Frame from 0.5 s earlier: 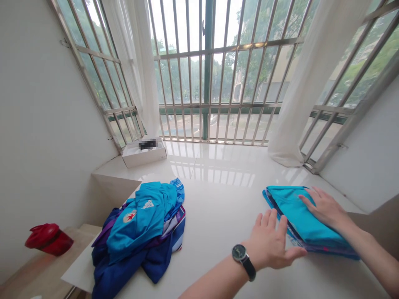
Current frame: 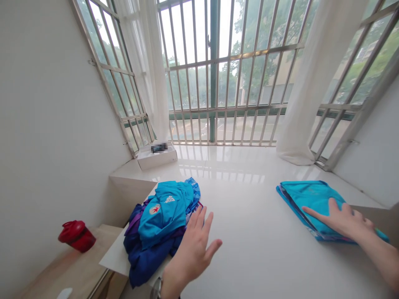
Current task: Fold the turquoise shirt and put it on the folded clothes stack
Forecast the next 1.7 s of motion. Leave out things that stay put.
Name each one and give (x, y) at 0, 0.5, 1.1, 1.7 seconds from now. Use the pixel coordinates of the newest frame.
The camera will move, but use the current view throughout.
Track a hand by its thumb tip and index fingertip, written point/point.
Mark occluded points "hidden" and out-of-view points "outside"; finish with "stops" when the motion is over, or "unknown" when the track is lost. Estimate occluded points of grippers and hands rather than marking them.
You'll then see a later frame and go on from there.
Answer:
turquoise shirt with red star badge: (165, 210) (165, 210) (169, 210) (207, 216)
left hand: (218, 240)/(214, 214) (179, 232)/(178, 215) (185, 217)/(192, 214) (236, 235)/(242, 223)
right hand: (307, 202)/(331, 200) (308, 201)/(332, 199) (220, 230)/(217, 209) (234, 219)/(233, 220)

